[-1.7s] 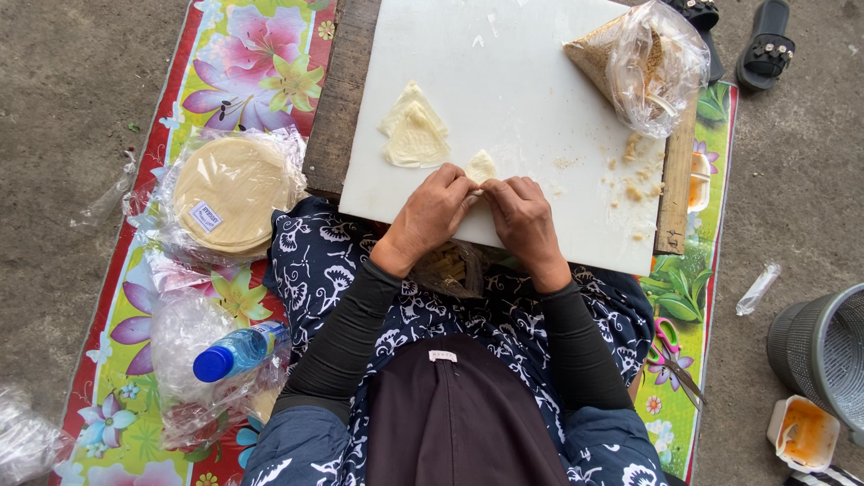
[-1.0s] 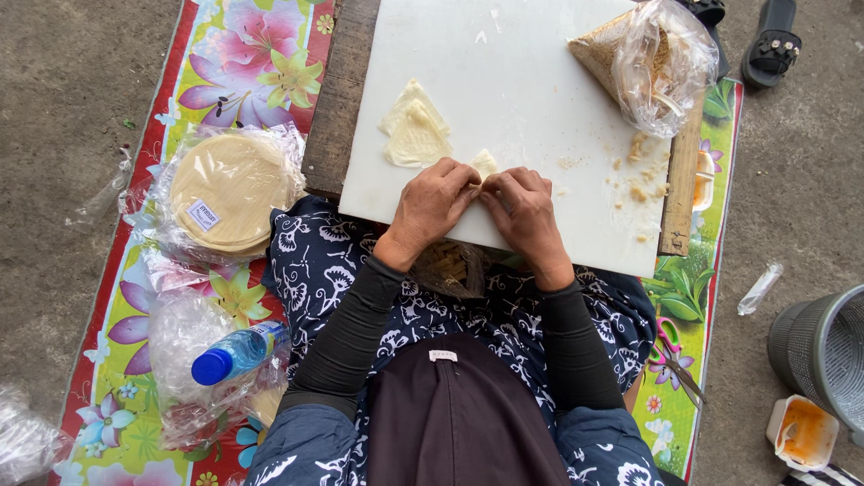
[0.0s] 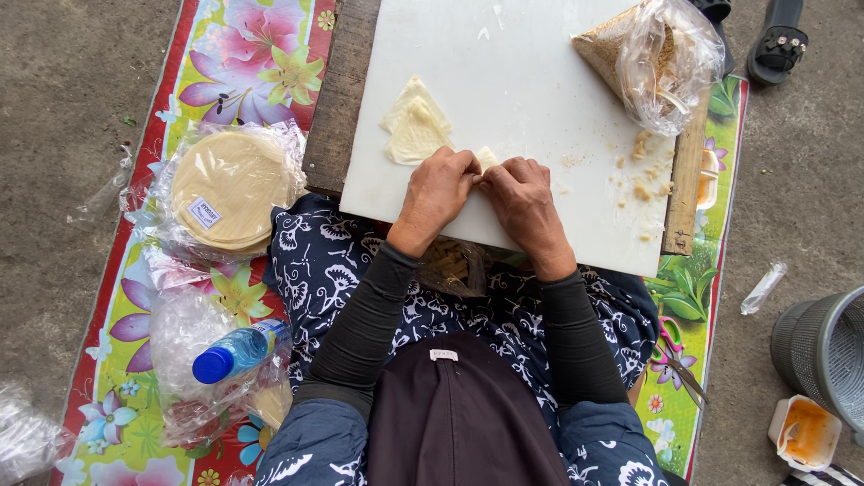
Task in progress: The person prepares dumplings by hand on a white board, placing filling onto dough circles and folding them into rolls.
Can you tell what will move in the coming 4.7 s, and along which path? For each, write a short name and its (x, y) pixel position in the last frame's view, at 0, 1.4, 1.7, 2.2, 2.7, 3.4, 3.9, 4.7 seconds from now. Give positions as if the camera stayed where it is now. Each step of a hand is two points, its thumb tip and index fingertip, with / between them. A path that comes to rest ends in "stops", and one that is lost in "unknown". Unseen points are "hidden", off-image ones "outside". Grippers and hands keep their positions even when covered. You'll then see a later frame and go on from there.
thin triangular dough wrapper: (485, 161) (479, 159) (476, 151) (480, 138) (482, 132) hidden hidden hidden
left hand: (477, 174)/(471, 171) (476, 161)/(466, 157) (453, 146)/(454, 138) (454, 146)/(453, 137) (444, 143)/(446, 132) (398, 145)/(377, 139) (384, 142)/(381, 133) (395, 133)/(384, 131)
right hand: (480, 185)/(485, 179) (488, 176)/(487, 158) (469, 171)/(491, 136) (468, 156)/(489, 105) (492, 137)/(494, 131) (446, 264)/(450, 241) (419, 164)/(415, 151) (420, 142)/(424, 144)

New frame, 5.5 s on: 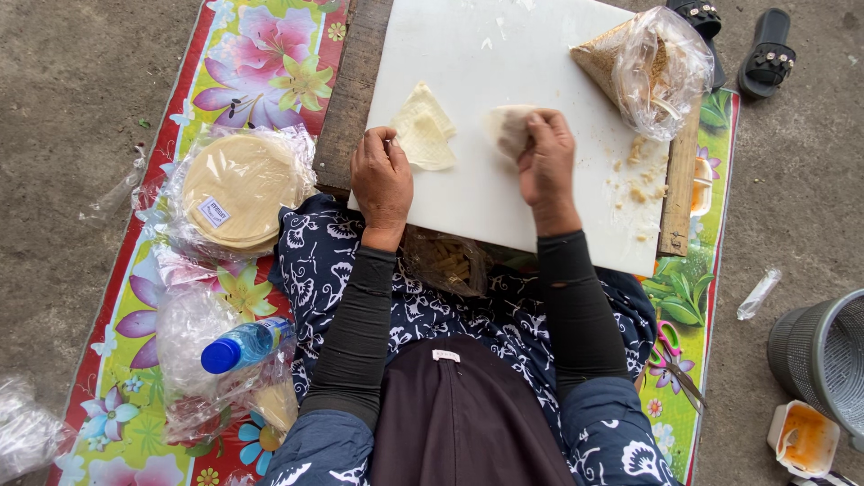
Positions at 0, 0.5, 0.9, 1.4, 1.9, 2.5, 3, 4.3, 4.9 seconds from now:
thin triangular dough wrapper: (510, 131) (491, 184) (492, 200) (497, 202) (499, 201) (481, 196) stops
small wooden spoon: (655, 100) (655, 100) (655, 100) (662, 100) (663, 104) (652, 121) (503, 197) (645, 134) (657, 111)
left hand: (394, 142)/(390, 134) (446, 166)/(439, 170) (476, 191)/(452, 190) (478, 202)/(464, 202) (477, 204)/(466, 200) (463, 197)/(455, 196) (455, 198)/(452, 188) (454, 199)/(451, 184) (448, 201)/(451, 190)
right hand: (533, 119)/(529, 121) (481, 207)/(484, 203) (506, 213)/(507, 208) (661, 106)/(669, 112) (676, 111)/(667, 112) (677, 142)/(670, 138) (536, 203)/(528, 197) (675, 163)/(674, 157) (597, 185)/(605, 176)

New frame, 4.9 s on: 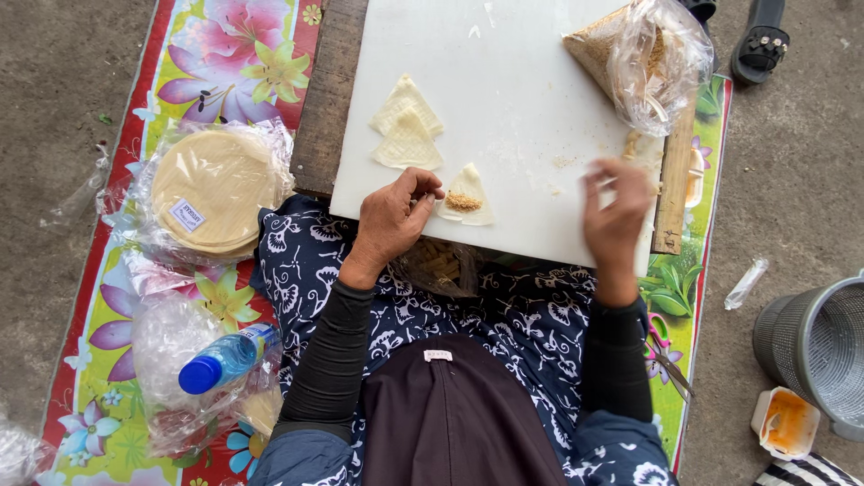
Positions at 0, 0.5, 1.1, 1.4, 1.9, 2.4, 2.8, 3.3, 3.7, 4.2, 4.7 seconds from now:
thin triangular dough wrapper: (466, 197) (467, 197) (467, 193) (467, 189) (468, 186) (466, 183) (466, 184) (466, 181) stops
left hand: (431, 195)/(435, 183) (447, 204)/(442, 200) (457, 206)/(452, 199) (458, 207)/(453, 200) (460, 220)/(458, 202) (462, 214)/(457, 199) (460, 208)/(455, 198) (455, 202)/(453, 196) (458, 187)/(454, 180) stops
right hand: (588, 175)/(596, 165) (489, 220)/(488, 209) (483, 211)/(479, 196) (474, 210)/(476, 198) (469, 223)/(468, 206) (471, 212)/(470, 199) (475, 209)/(469, 197) (470, 201)/(473, 195) stops

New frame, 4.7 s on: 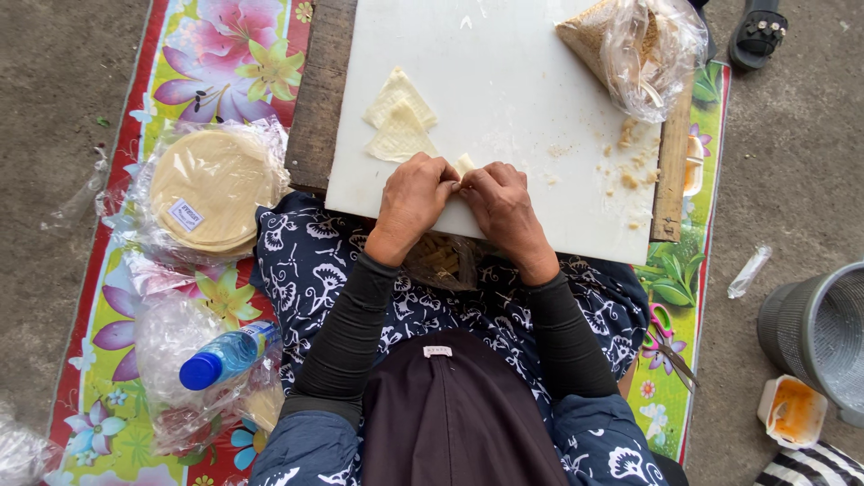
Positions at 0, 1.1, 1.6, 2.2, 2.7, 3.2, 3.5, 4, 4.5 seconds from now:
thin triangular dough wrapper: (463, 167) (469, 160) (466, 160) (469, 145) (467, 145) (447, 280) hidden hidden hidden
thin triangular dough wrapper: (401, 136) (401, 136) (401, 136) (401, 136) (401, 136) (401, 136) (424, 136) (534, 120) (508, 175)
left hand: (457, 182)/(449, 178) (465, 166)/(450, 164) (460, 158)/(450, 158) (448, 152)/(442, 142) (444, 149)/(439, 141) (394, 137)/(380, 122) (400, 148)/(385, 147) (505, 116)/(505, 125) (477, 174)/(466, 177)
right hand: (463, 192)/(464, 186) (465, 177)/(468, 171) (466, 183)/(469, 165) (457, 168)/(477, 126) (468, 150)/(478, 141) (456, 283)/(460, 271) (457, 277)/(446, 257) (475, 283)/(470, 271) (571, 243)/(572, 236)

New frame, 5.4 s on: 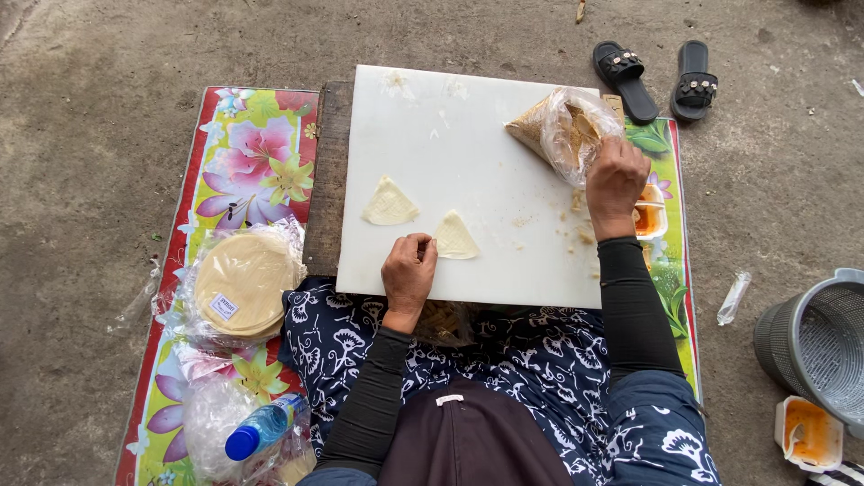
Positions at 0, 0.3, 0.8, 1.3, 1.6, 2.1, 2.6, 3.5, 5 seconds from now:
small wooden spoon: (589, 143) (582, 146) (580, 166) (464, 237) (456, 239) (474, 237) (595, 148) (562, 163) (562, 163)
left hand: (434, 242)/(428, 242) (432, 242)/(426, 240) (428, 240)/(424, 238) (428, 241)/(424, 239) (427, 242)/(424, 241) (428, 242)/(426, 242) (424, 242)/(425, 234) (441, 249)/(440, 242) (440, 259)/(436, 248)
right hand: (607, 147)/(606, 145) (594, 156)/(593, 161) (604, 184)/(599, 182) (487, 239)/(486, 239) (479, 243)/(479, 239) (499, 242)/(497, 239) (620, 163)/(616, 162) (471, 254)/(468, 243) (452, 261)/(446, 246)

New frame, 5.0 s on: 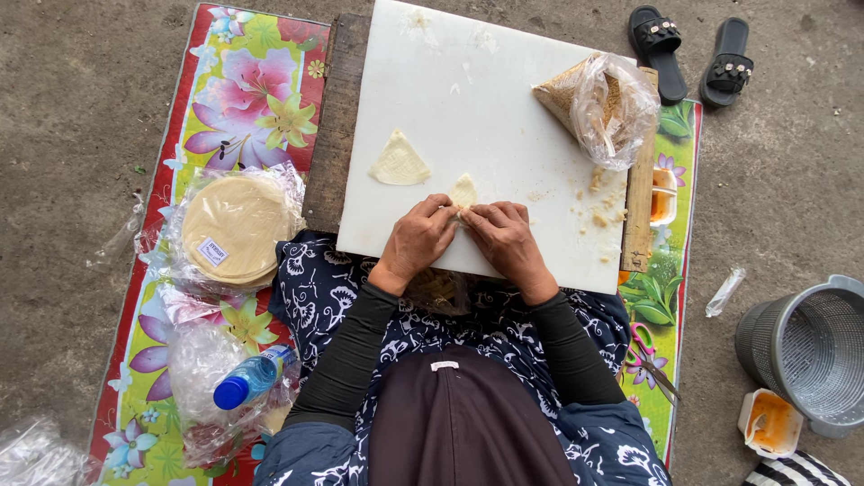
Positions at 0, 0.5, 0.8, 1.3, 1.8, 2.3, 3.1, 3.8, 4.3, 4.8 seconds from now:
thin triangular dough wrapper: (462, 197) (464, 193) (464, 191) (466, 189) (467, 188) (467, 187) (465, 183) (468, 176) (463, 179) (470, 176)
left hand: (456, 224)/(453, 211) (453, 214)/(454, 205) (456, 210)/(456, 202) (462, 193)/(457, 184) (460, 205)/(457, 201) (460, 198)/(453, 191) (459, 192)/(453, 188) (461, 182)/(451, 183) (462, 164)/(451, 166) (466, 155)/(452, 160)
right hand: (469, 228)/(465, 211) (463, 224)/(465, 208) (469, 211)/(470, 203) (473, 201)/(474, 194) (465, 210)/(468, 202) (466, 204)/(470, 200) (465, 200)/(469, 196) (466, 185)/(470, 182) (460, 190)/(471, 160) (466, 186)/(474, 161)

